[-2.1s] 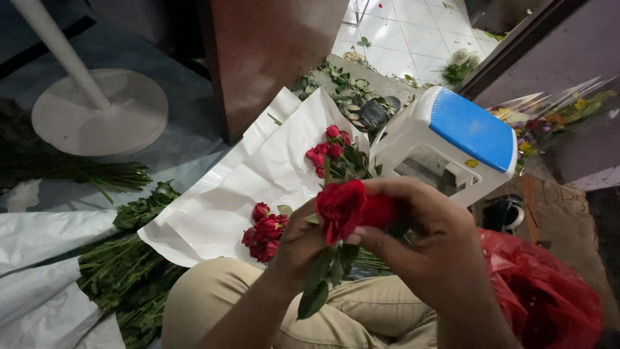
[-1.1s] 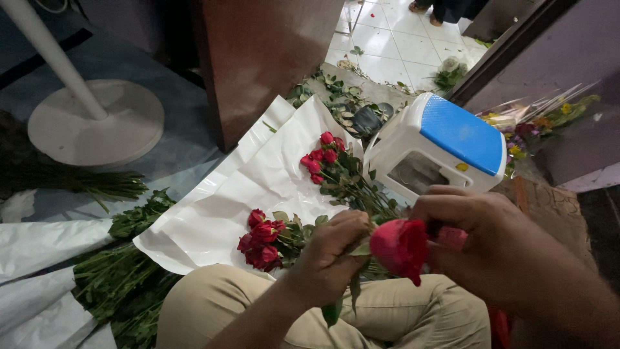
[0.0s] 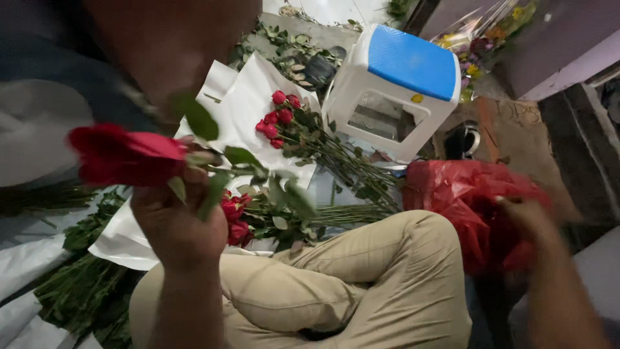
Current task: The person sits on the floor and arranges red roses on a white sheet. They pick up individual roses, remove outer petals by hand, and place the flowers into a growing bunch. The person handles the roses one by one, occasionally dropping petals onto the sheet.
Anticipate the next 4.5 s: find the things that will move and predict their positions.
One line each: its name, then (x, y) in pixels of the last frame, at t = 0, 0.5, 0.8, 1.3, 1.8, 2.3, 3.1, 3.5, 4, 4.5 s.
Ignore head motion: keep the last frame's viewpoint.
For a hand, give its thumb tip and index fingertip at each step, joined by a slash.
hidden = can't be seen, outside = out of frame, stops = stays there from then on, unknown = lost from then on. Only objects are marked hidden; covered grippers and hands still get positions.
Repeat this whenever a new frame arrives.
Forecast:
red rose with leafy stem: (131, 157) (213, 129) (243, 101) (285, 95) (285, 95) (284, 88) (239, 83) (187, 87) (229, 98) (268, 103)
left hand: (172, 162)/(186, 144) (265, 150)/(255, 143) (226, 133)/(221, 127) (194, 130)/(195, 133) (198, 134)/(200, 135) (216, 136)/(217, 137) (293, 142)/(291, 145) (256, 139)/(253, 138) (298, 150)/(287, 149) (265, 134)/(267, 137)
right hand: (500, 198)/(509, 210) (321, 181)/(320, 159) (332, 163)/(331, 161) (308, 210)/(306, 195) (313, 195)/(313, 191) (345, 147)/(345, 144) (303, 158)/(296, 153) (357, 118)/(379, 96) (325, 165)/(318, 155) (303, 213)/(295, 200)

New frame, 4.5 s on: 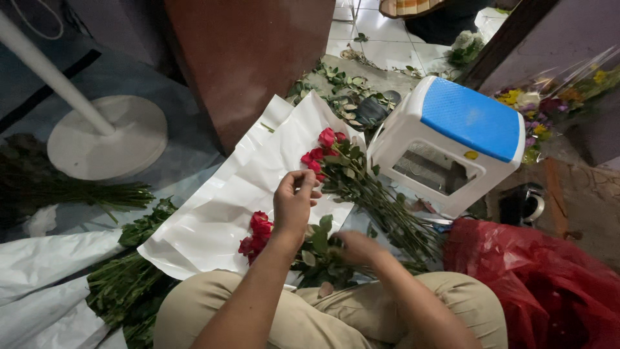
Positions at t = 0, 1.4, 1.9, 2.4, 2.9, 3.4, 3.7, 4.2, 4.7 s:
small red rose with leafy stem: hidden (314, 167) (348, 199) (359, 213) (366, 222) (367, 220) (367, 216) (370, 220) (373, 218)
left hand: (313, 172)/(314, 174) (327, 180)/(329, 164) (344, 204)/(344, 204) (356, 228)/(349, 218) (358, 235)/(348, 231) (353, 230)/(347, 227) (354, 228)/(348, 229) (353, 229)/(349, 228) (353, 225)/(355, 225)
right hand: (337, 252)/(330, 236) (374, 203)/(365, 205) (364, 237)/(381, 189) (352, 227)/(364, 213) (365, 232)/(380, 221) (365, 232)/(377, 227) (361, 234)/(382, 219) (362, 237)/(374, 226) (376, 231)/(380, 227)

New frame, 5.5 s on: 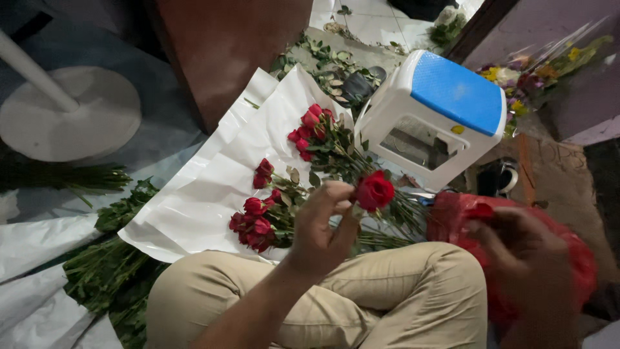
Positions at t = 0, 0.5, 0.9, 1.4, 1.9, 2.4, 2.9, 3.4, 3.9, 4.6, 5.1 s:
small red rose with leafy stem: (374, 191) (386, 209) (387, 214) (395, 218) (372, 211) (370, 226) (377, 211) (385, 212) (310, 145) (308, 118) (308, 118)
left hand: (355, 207)/(358, 196) (364, 214)/(366, 216) (367, 225)/(364, 224) (365, 226)/(369, 225) (372, 226)/(373, 218) (361, 221)/(365, 234) (361, 218)/(372, 218) (367, 219)/(376, 214) (311, 178)/(306, 169) (251, 145)/(245, 141) (221, 143)/(219, 143)
right hand: (471, 229)/(479, 217) (515, 240)/(542, 237) (384, 234)/(405, 233) (396, 237)/(405, 241) (524, 236)/(608, 224) (366, 245)/(375, 209) (378, 225)/(396, 215) (387, 225)/(395, 228) (513, 234)/(523, 234) (375, 179)/(385, 159) (333, 194)/(337, 184)

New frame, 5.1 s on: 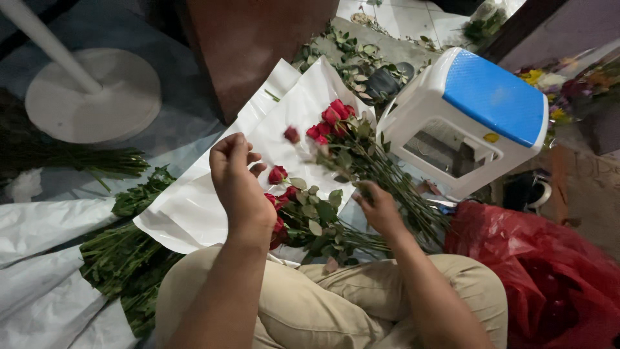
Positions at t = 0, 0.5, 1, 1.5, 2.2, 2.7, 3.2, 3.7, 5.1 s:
large red rose with leafy stem: (292, 136) (319, 165) (374, 212) (403, 223) (418, 247) (409, 254) (407, 233) (414, 224) (421, 233)
left hand: (242, 140)/(240, 139) (357, 184)/(355, 177) (368, 223)/(367, 217) (394, 236)/(386, 225) (411, 262)/(397, 246) (398, 247)/(394, 248) (393, 235)/(388, 234) (396, 232)/(391, 226) (398, 256)/(399, 257)
right hand: (352, 195)/(356, 186) (367, 207)/(354, 203) (357, 271)/(396, 192) (453, 258)/(461, 212) (396, 264)/(416, 234) (388, 270)/(407, 239) (384, 259)/(408, 260) (409, 251)/(413, 245) (417, 252)/(440, 225)

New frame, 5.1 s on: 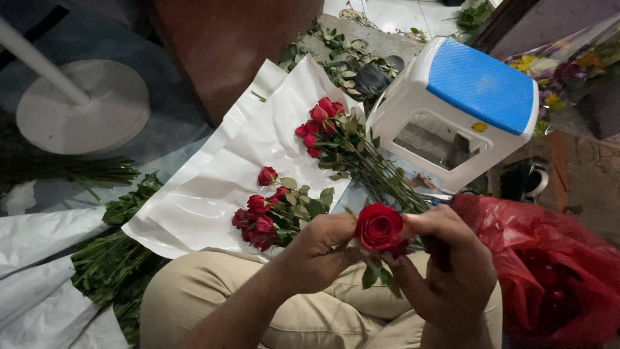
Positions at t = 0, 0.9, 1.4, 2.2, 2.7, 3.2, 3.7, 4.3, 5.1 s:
large red rose with leafy stem: (379, 228) (380, 216) (373, 218) (304, 167) (319, 88) (348, 111) (348, 111) (345, 83) (270, 81)
left hand: (369, 253)/(375, 254) (367, 232)/(360, 247) (361, 234)/(370, 241) (335, 186)/(329, 171) (273, 148)/(240, 124) (237, 136)/(232, 132) (234, 138)/(232, 134) (245, 139)/(248, 138) (336, 180)/(330, 162)
right hand: (391, 247)/(413, 219) (381, 238)/(389, 238) (422, 254)/(427, 257) (432, 222)/(450, 193) (393, 176)/(387, 168) (330, 226)/(326, 222) (339, 231)/(332, 224) (379, 169)/(378, 169) (341, 184)/(341, 183)

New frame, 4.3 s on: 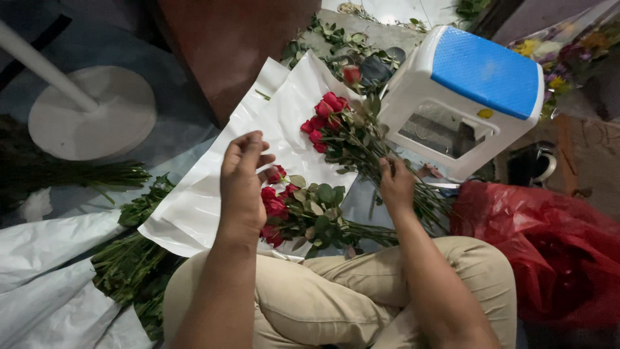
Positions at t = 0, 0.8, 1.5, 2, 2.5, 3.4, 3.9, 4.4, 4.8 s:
large red rose with leafy stem: (352, 76) (283, 77) (207, 68) (301, 89) (326, 122) (289, 109) (283, 153) (282, 158) (306, 101)
left hand: (258, 136)/(259, 135) (347, 172)/(340, 154) (297, 137)/(287, 138) (349, 169)/(338, 157) (358, 185)/(357, 171) (343, 168)/(339, 163) (344, 166)/(338, 162) (342, 167)/(337, 164) (340, 167)/(340, 159)
right hand: (387, 160)/(386, 160) (352, 176)/(352, 175) (389, 117)/(398, 108) (361, 181)/(353, 173) (362, 184)/(359, 179) (397, 168)/(393, 169) unknown

